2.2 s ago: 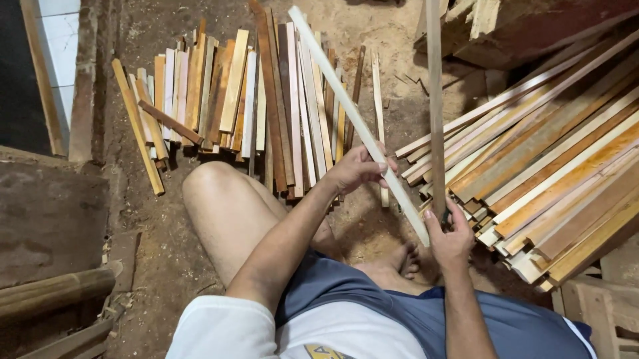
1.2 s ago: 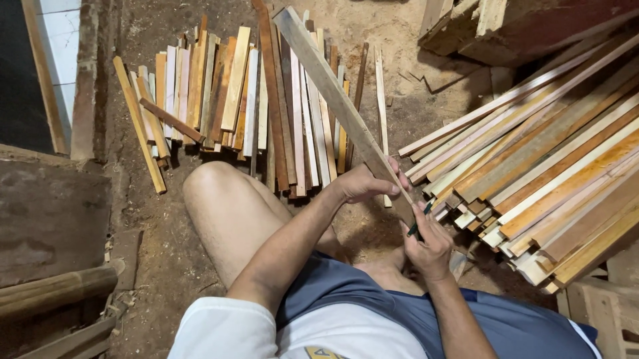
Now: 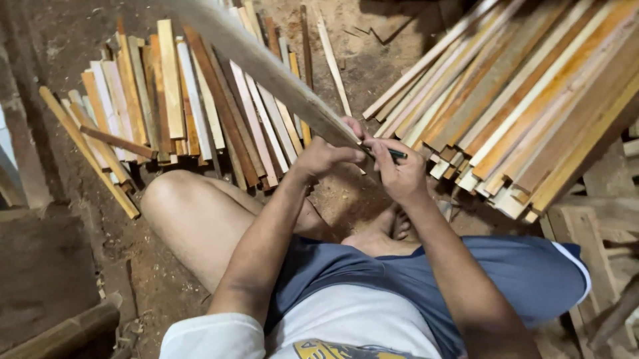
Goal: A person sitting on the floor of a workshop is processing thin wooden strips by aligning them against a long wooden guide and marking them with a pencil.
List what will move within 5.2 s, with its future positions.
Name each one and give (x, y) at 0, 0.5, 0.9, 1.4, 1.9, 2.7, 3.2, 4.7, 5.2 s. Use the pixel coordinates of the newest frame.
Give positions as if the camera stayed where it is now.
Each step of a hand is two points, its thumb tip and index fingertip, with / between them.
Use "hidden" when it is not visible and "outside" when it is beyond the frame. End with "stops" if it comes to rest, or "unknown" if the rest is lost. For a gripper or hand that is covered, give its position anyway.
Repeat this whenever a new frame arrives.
long grey-brown wooden guide: (292, 92) (291, 98) (318, 105) (287, 106) (282, 118) (379, 68) (366, 72) (298, 117) (302, 118)
dark green pencil: (389, 152) (423, 161) (403, 140) (438, 138) (424, 145) (413, 152) (408, 145) (402, 186) (409, 171)
whitish wooden strip: (298, 85) (298, 92) (326, 99) (294, 99) (293, 109) (314, 119) (245, 118) (300, 108) (306, 108)
left hand: (366, 159)/(363, 135) (361, 149)/(352, 127) (377, 184)/(379, 167) (365, 154)/(357, 136) (282, 114)/(280, 99) (323, 115)/(293, 86) (259, 120)/(287, 91) (352, 153)/(350, 133) (355, 158)/(355, 138)
right hand: (375, 142)/(366, 141) (413, 149)/(409, 138) (399, 129)/(389, 118) (431, 122)/(424, 110) (413, 131)/(407, 122) (386, 145)/(391, 136) (386, 144)/(396, 131) (385, 189)/(389, 172) (398, 164)/(405, 149)

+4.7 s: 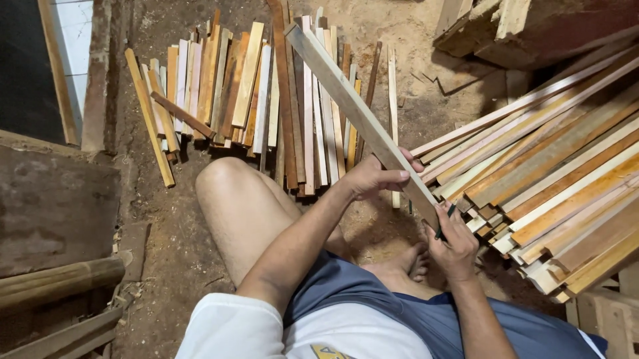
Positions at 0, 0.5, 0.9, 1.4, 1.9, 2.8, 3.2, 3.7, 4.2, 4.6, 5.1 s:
long grey-brown wooden guide: (364, 128) (370, 130) (405, 148) (396, 140) (366, 106) (344, 98) (366, 99) (342, 89) (319, 77) (332, 82) (332, 88)
dark green pencil: (445, 221) (461, 209) (451, 97) (451, 125) (436, 167) (454, 195) (438, 189) (447, 180) (474, 200) (434, 178) (433, 180)
whitish wooden strip: (369, 120) (377, 122) (415, 128) (404, 130) (373, 99) (351, 90) (373, 93) (349, 81) (326, 70) (338, 75) (337, 80)
left hand: (409, 176)/(411, 157) (410, 181)/(415, 162) (422, 228)/(430, 217) (425, 221)/(432, 211) (416, 182)/(423, 166) (387, 135)/(386, 111) (415, 159)/(416, 131) (398, 144)/(394, 117) (383, 127)/(376, 103) (408, 153)/(400, 126) (411, 157)/(402, 134)
right hand: (427, 220)/(436, 205) (452, 199)/(463, 187) (446, 81)/(433, 72) (438, 104)/(422, 102) (426, 156)/(415, 152) (430, 191)/(437, 176) (415, 182)/(423, 176) (435, 169)/(427, 166) (466, 186)/(454, 184) (418, 177)/(426, 160) (413, 179)/(425, 165)

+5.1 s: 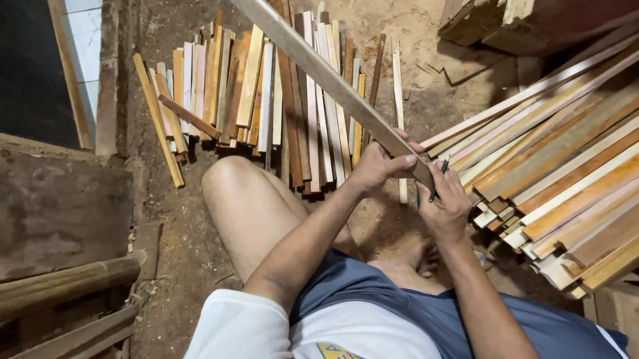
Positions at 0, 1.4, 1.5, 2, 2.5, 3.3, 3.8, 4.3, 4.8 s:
long grey-brown wooden guide: (334, 90) (328, 73) (363, 89) (338, 78) (385, 91) (450, 106) (447, 117) (420, 109) (410, 107)
dark green pencil: (438, 181) (484, 179) (527, 170) (484, 194) (463, 218) (436, 249) (487, 214) (543, 175) hidden
whitish wooden strip: (339, 82) (342, 67) hidden hidden hidden (463, 147) outside (614, 150) (614, 150)
left hand: (415, 157)/(406, 134) (395, 117)/(386, 99) (399, 130)/(394, 109) (396, 123)/(389, 106) (426, 152)/(424, 131) (431, 161)/(430, 174) (432, 167)/(433, 177) (407, 151)/(410, 163) (398, 150)/(400, 165)
right hand: (418, 180)/(430, 165) (469, 166)/(462, 168) (516, 151)/(502, 153) (466, 177)/(458, 181) (435, 174)/(432, 166) (419, 233)/(425, 233) (535, 185)/(587, 177) (537, 169)/(552, 162) (399, 192)/(416, 179)

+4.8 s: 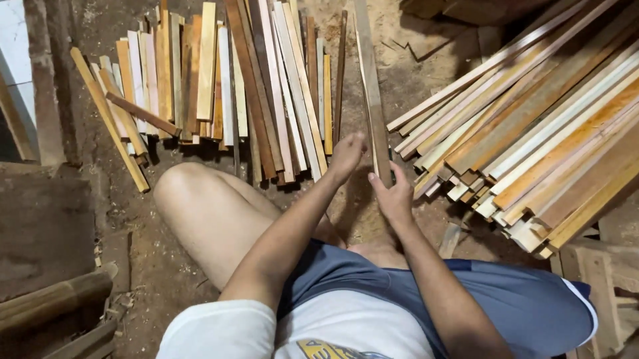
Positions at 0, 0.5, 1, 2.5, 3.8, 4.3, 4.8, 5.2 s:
long grey-brown wooden guide: (372, 90) (389, 93) (393, 93) (456, 98) (405, 96) (455, 109) (340, 102) (311, 107)
dark green pencil: hidden hidden hidden (454, 185) (425, 190) (446, 192) (412, 187) (397, 194)
cream wooden strip with orange side: (363, 95) (361, 89) (350, 86) (368, 93) (315, 104) (307, 109) (315, 104) (313, 104)
left hand: (365, 135)/(369, 150) (374, 173)/(360, 167) (384, 171)/(382, 159) (342, 116)/(338, 106) (367, 144)/(363, 136) (316, 114)/(310, 106) (368, 170)/(365, 157) (372, 172)/(371, 148)
right hand: (370, 177)/(386, 163) (382, 177)/(396, 161) (385, 180)/(405, 160) (425, 179)/(435, 174) (397, 192)/(413, 177) (427, 181)/(451, 161) (393, 192)/(401, 169) (381, 199)/(386, 178)

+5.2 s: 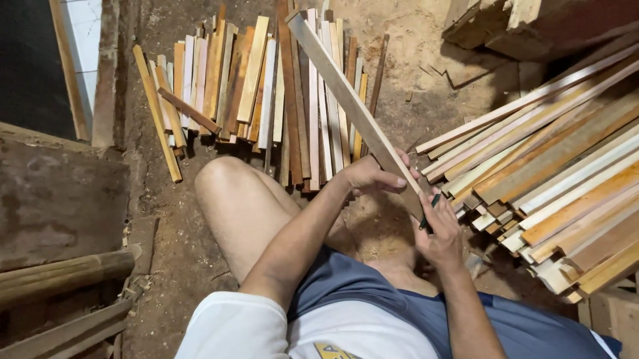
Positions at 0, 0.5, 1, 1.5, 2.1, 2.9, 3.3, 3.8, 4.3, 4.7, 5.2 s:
long grey-brown wooden guide: (354, 115) (356, 117) (367, 101) (366, 101) (383, 115) (392, 110) (433, 159) (384, 100) (396, 104) (433, 112) (505, 186)
dark green pencil: (429, 211) (430, 214) (436, 165) (466, 201) (476, 187) (447, 176) (507, 102) (459, 194) (474, 209) (471, 243) (549, 249)
cream wooden strip with orange side: (362, 112) (364, 111) (374, 95) (374, 91) (389, 109) (401, 104) (447, 164) (391, 94) (405, 98) (503, 154) outside
left hand: (407, 185)/(409, 161) (405, 179)/(407, 156) (412, 187)/(418, 167) (424, 175)/(428, 151) (425, 206)/(433, 182) (427, 214)/(439, 195) (436, 237)/(449, 219) (435, 193)/(446, 170) (435, 185)/(450, 152) (440, 188)/(461, 154) (468, 251)/(483, 233)
right hand: (411, 214)/(420, 193) (412, 216)/(421, 196) (426, 150)/(417, 146) (455, 186)/(445, 187) (471, 175)/(462, 167) (440, 160)/(430, 158) (506, 77)/(486, 70) (447, 181)/(440, 178) (460, 198)/(464, 185) (464, 226)/(461, 223) (624, 235)/outside

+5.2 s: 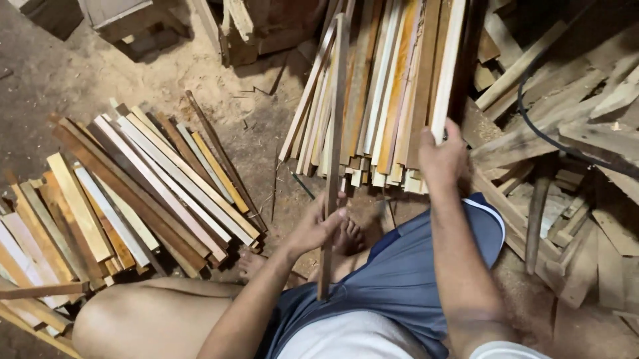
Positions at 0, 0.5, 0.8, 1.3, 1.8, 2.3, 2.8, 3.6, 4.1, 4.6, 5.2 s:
long grey-brown wooden guide: (333, 155) (317, 132) (258, 140) (219, 165) (196, 176) (229, 154) (230, 155) (227, 161) (232, 156) (235, 156) (239, 154)
dark green pencil: (392, 177) (443, 136) (371, 175) (286, 220) (268, 225) (289, 213) (286, 211) (280, 209) (282, 206) stops
cream wooden strip with orange side: (449, 65) (427, 156) stops
bunch of dark brown wooden strips: (130, 194) (130, 194) (130, 194) (129, 194) (132, 188) (195, 163) (224, 170) (224, 170) (224, 170) hidden hidden
bunch of pale wooden strips: (190, 177) (190, 177) (190, 177) (190, 177) (190, 177) (190, 177) (177, 172) (184, 169) (207, 169) stops
pale pink wooden strip: (160, 187) (160, 187) (160, 187) (160, 187) (160, 187) (160, 187) (160, 187) (160, 187) (160, 187) (170, 175) (192, 169)
left hand: (347, 219)/(347, 198) (318, 181)/(327, 174) (277, 167)/(284, 164) (189, 206)/(157, 222) (207, 213)/(180, 224) (250, 204)/(230, 196) (236, 202)/(216, 208) (243, 200)/(220, 203) (240, 199)/(221, 201) (221, 202)/(194, 216) (233, 206)/(216, 205)
right hand: (426, 131)/(442, 121) (426, 123)/(443, 109) (288, 214)/(294, 191) (270, 233)/(273, 215) (253, 239)/(255, 222) (273, 224)/(279, 205) (270, 223)/(276, 201) (264, 221)/(267, 199) (268, 217)/(271, 196) stops

